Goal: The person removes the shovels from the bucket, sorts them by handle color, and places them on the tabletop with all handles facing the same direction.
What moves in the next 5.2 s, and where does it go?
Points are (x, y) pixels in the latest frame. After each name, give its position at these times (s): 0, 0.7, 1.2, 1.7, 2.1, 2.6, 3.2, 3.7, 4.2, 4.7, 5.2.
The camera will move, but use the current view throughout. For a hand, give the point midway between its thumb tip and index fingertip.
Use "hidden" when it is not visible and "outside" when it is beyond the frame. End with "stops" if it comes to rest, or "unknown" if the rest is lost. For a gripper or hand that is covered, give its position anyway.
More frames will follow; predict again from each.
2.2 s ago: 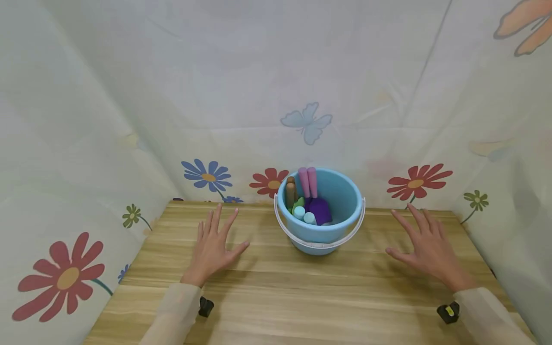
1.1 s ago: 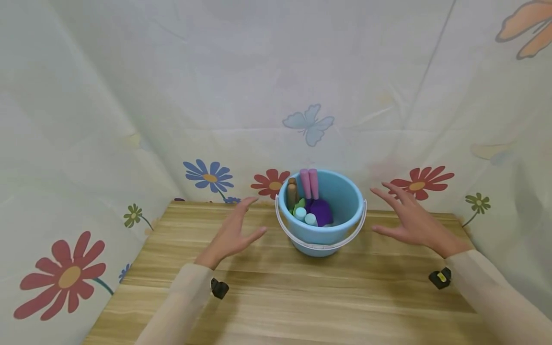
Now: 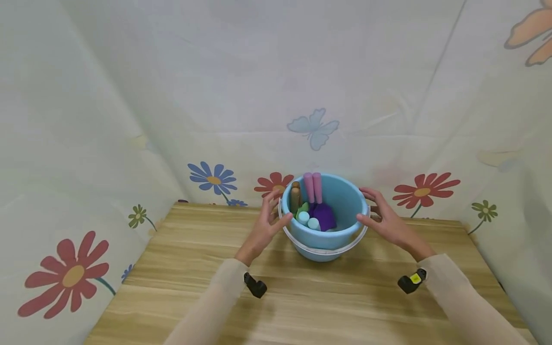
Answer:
light blue bucket with white handle: (323, 218) (324, 217) (324, 218) (324, 218) (325, 218) (324, 218) (322, 218) (322, 218) (315, 218) (306, 218) (297, 216)
light blue toy shovel: (304, 218) (304, 218) (304, 218) (304, 218) (304, 218) (304, 218) (303, 220) (302, 220) (294, 220) (285, 220) (276, 219)
left hand: (280, 201) (285, 202) (284, 202) (284, 203) (284, 203) (284, 204) (284, 204) (283, 204) (275, 205) (268, 204) (258, 204)
right hand: (351, 202) (350, 204) (350, 205) (351, 206) (351, 205) (351, 206) (350, 206) (349, 206) (341, 205) (333, 204) (323, 203)

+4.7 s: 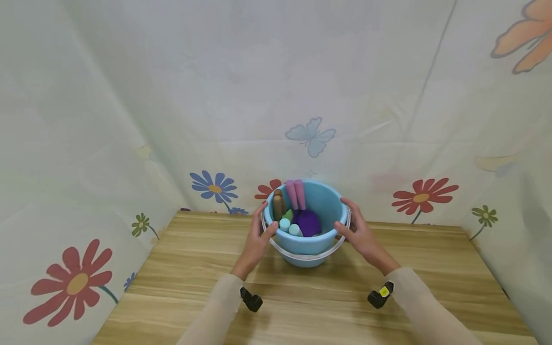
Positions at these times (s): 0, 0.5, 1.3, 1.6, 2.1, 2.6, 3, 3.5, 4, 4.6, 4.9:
light blue bucket with white handle: (305, 224) (296, 223) (280, 224) (274, 224) (264, 225) (252, 225) (244, 224) (237, 224) stops
light blue toy shovel: (285, 226) (276, 226) (260, 227) (254, 227) (242, 228) (231, 229) (221, 228) (214, 228) stops
left hand: (267, 211) (258, 211) (243, 213) (236, 212) (224, 214) (213, 215) (204, 215) (197, 214) (195, 214) unknown
right hand: (332, 210) (322, 209) (306, 208) (300, 208) (288, 208) (277, 207) (269, 206) (262, 205) stops

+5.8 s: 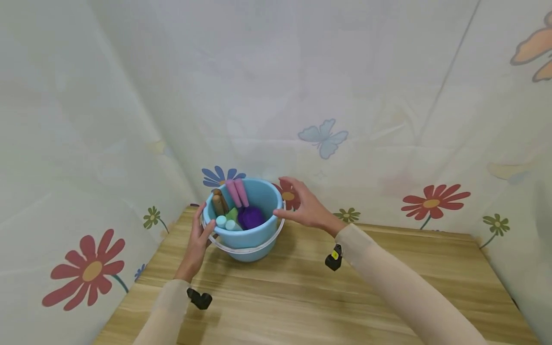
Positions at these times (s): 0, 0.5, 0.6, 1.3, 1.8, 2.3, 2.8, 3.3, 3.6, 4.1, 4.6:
right hand: (272, 194) (262, 191) (258, 191) (230, 206) (224, 215) (226, 221) (227, 225) (227, 225) (227, 225) (222, 221) (219, 221)

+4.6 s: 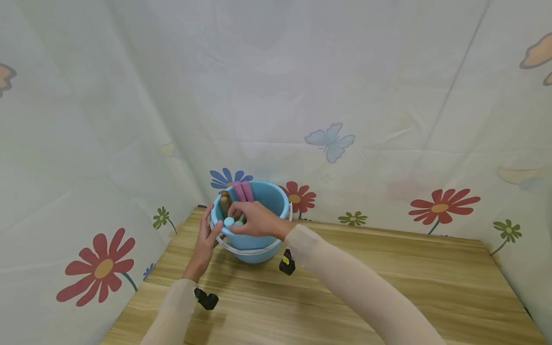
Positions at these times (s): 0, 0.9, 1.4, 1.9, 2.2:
light blue toy shovel: (229, 223) (228, 221) (231, 218) (231, 212) (235, 203)
right hand: (226, 222) (224, 215) (225, 203) (226, 190) (231, 179)

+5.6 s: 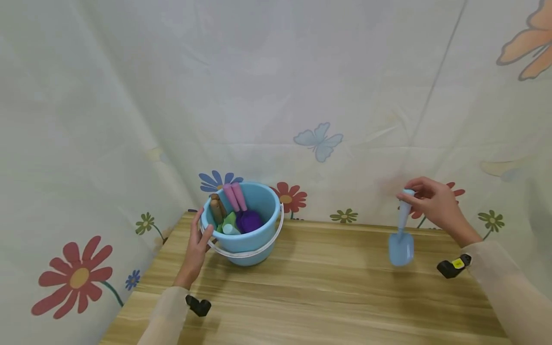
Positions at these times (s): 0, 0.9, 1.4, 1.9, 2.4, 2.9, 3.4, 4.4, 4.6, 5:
light blue toy shovel: (402, 230) (413, 244) (421, 251) (425, 256) (427, 263) (428, 268) stops
right hand: (393, 193) (400, 207) (402, 214) (407, 218) (409, 226) (410, 231) (407, 233) stops

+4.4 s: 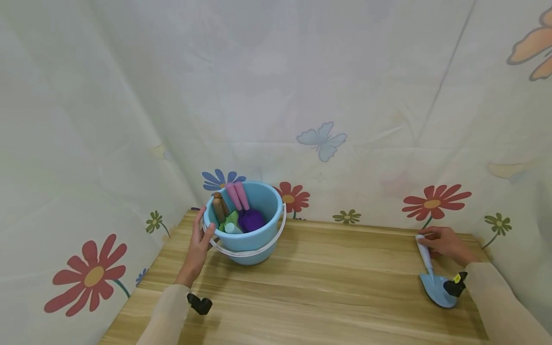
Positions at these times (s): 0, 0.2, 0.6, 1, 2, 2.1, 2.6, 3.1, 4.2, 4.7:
right hand: (409, 236) (409, 235) (409, 235) (411, 236) (393, 222) (390, 220) (383, 213) (377, 208) (349, 201) (329, 197)

